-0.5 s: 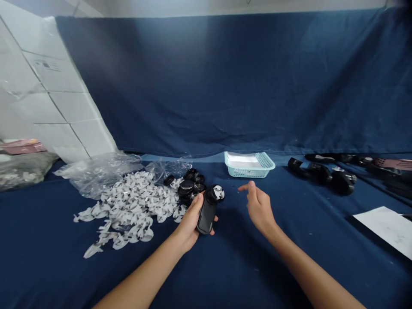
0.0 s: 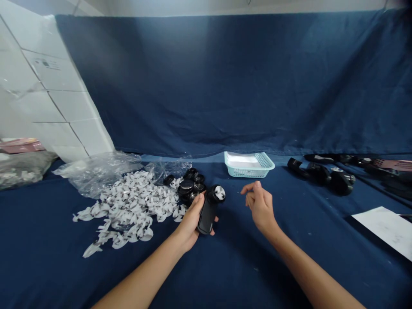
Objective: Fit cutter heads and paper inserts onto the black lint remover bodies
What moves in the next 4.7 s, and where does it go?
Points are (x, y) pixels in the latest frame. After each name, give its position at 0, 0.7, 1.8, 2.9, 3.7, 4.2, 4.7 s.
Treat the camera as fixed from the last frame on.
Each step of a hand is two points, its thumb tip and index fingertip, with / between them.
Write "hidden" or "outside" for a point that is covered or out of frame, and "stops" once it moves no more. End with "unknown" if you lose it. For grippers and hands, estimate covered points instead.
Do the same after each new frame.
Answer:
black lint remover body: (208, 210) (216, 232) hidden (219, 214) (228, 205) stops
round black cutter head cap with metal mesh: (169, 180) (169, 180) (164, 182) (261, 192) (271, 187) (276, 168) (280, 164)
left hand: (205, 194)/(210, 191) (226, 221)/(230, 216) unknown
right hand: (255, 186)/(241, 196) (201, 206)/(196, 200) (160, 186)/(161, 179) (257, 199)/(261, 188) (268, 191)/(272, 180) (272, 170)/(278, 162) (273, 168)/(280, 162)

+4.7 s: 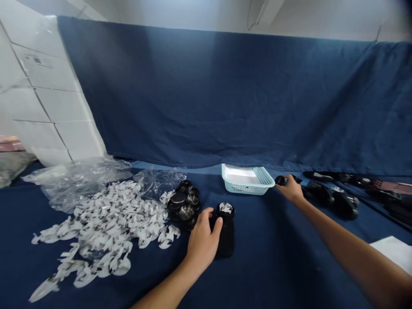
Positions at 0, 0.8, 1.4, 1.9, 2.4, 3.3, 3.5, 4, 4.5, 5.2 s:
black lint remover body: (225, 230) (224, 228) (254, 275) (253, 274) (251, 275) (262, 256) (267, 245) (260, 237) (261, 241) (267, 250)
round black cutter head cap with metal mesh: (281, 180) (264, 221) (265, 240) (256, 237) (255, 237) (249, 225) (248, 230) (242, 230) (241, 232) (247, 232)
left hand: (219, 218)/(214, 210) (229, 221)/(216, 202) (257, 256)/(251, 237) (255, 258)/(244, 224) (255, 257)/(245, 220) (255, 248)/(242, 214) (252, 245)/(241, 218) (244, 229)/(238, 222) (243, 228)/(239, 226) (250, 245)/(244, 218)
right hand: (274, 184)/(281, 179) (256, 220)/(265, 217) (257, 248)/(253, 223) (250, 248)/(248, 221) (250, 247)/(249, 221) (264, 225)/(244, 235) (263, 226)/(257, 215) (260, 241)/(259, 215) (260, 239)/(254, 217) (265, 226)/(252, 234)

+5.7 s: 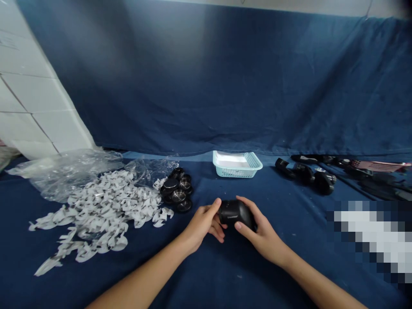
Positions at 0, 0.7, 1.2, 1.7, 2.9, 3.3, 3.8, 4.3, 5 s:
black lint remover body: (241, 216) (246, 224) (245, 222) (245, 227) (244, 231) (250, 232) (251, 230) (243, 222) (240, 218)
left hand: (220, 199)/(226, 218) (231, 219)/(227, 199) (228, 211)/(226, 200) (228, 209)/(228, 203) (229, 212)/(227, 204) (234, 228)/(232, 198) (232, 226)/(232, 199) (229, 213)/(225, 201) (224, 202)/(227, 215)
right hand: (237, 223)/(237, 199) (243, 207)/(238, 202) (243, 211)/(238, 200) (245, 213)/(240, 200) (243, 208)/(232, 208) (245, 204)/(231, 220) (247, 204)/(234, 215) (241, 214)/(237, 201) (237, 230)/(237, 202)

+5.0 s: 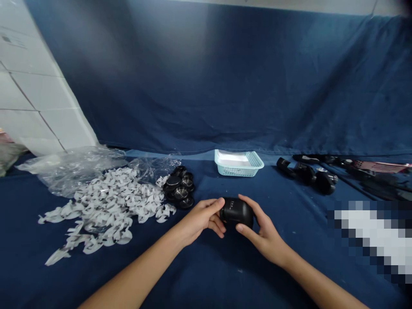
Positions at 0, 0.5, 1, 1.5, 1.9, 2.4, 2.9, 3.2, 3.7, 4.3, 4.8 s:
black lint remover body: (241, 215) (252, 231) (254, 232) (251, 232) (248, 228) (247, 229) (247, 224) (246, 226) (247, 224) (243, 213) (244, 212)
round black cutter head cap with metal mesh: (223, 209) (229, 213) (232, 213) (228, 211) (222, 210) (223, 210) (225, 207) (225, 213) (226, 211) (227, 210) (228, 207)
left hand: (225, 199)/(228, 211) (231, 228)/(237, 202) (235, 232)/(241, 207) (234, 219)/(231, 197) (229, 211)/(228, 205) (229, 209)/(227, 200) (236, 219)/(229, 196) (230, 208)/(232, 209) (231, 211)/(230, 207) (234, 224)/(228, 203) (235, 216)/(229, 201)
right hand: (238, 226)/(239, 199) (245, 204)/(233, 221) (244, 203)/(233, 219) (243, 204)/(232, 219) (242, 206)/(235, 205) (241, 207)/(234, 204) (245, 203)/(240, 199) (243, 208)/(240, 200) (244, 209)/(243, 196) (246, 215)/(241, 198) (246, 207)/(240, 195)

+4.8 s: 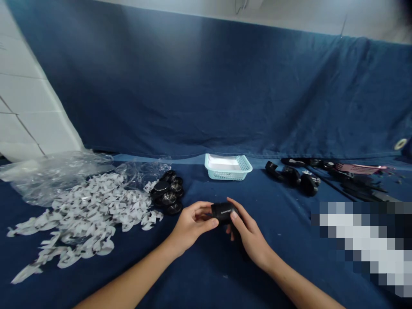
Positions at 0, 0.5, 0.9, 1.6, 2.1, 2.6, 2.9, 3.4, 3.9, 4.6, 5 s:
black lint remover body: (230, 217) (225, 233) (224, 243) (227, 248) (226, 252) (220, 262) (219, 264) (221, 262) (221, 257) (220, 253) (225, 249)
round black cutter head cap with metal mesh: (214, 213) (202, 211) (201, 218) (204, 223) (203, 225) (211, 234) (210, 229) (212, 223) (209, 220) (209, 217) (208, 215)
left hand: (220, 222)/(216, 206) (207, 207)/(207, 203) (222, 231)/(206, 201) (222, 243)/(217, 214) (219, 254)/(217, 214) (222, 267)/(225, 218) (223, 257)/(224, 216) (222, 237)/(214, 205) (220, 228)/(216, 208) (212, 227)/(217, 207) (215, 227)/(210, 200)
right hand: (232, 212)/(228, 200) (229, 216)/(211, 231) (226, 220)/(211, 255) (225, 224)/(216, 268) (224, 223)/(205, 268) (218, 274)/(200, 253) (212, 268)/(204, 254) (211, 257)/(207, 257) (215, 242)/(207, 258) (218, 236)/(205, 255) (222, 235)/(207, 251)

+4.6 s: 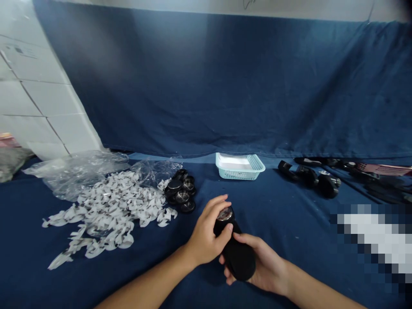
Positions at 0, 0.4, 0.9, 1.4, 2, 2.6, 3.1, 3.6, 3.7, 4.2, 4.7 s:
black lint remover body: (237, 251) (242, 248) (242, 246) (239, 239) (236, 222) (236, 222) (237, 224) (238, 226) stops
round black cutter head cap with metal mesh: (225, 215) (223, 213) (223, 213) (224, 209) (220, 204) (226, 207) (224, 209) (224, 207) stops
left hand: (228, 225)/(233, 206) (231, 225)/(225, 198) (228, 222)/(222, 197) (229, 219)/(224, 200) (225, 217)/(221, 193) (226, 223)/(230, 201) (227, 223)/(231, 202) (226, 224)/(232, 204) (226, 224)/(232, 204) (226, 226)/(234, 208) (226, 227)/(234, 209)
right hand: (234, 234)/(221, 253) (238, 234)/(223, 249) (237, 233)/(222, 246) (237, 223)/(223, 241) (241, 221)/(233, 213) (240, 235)/(242, 201) (240, 236)/(241, 201) (241, 237)/(241, 202) (241, 238)/(241, 202) stops

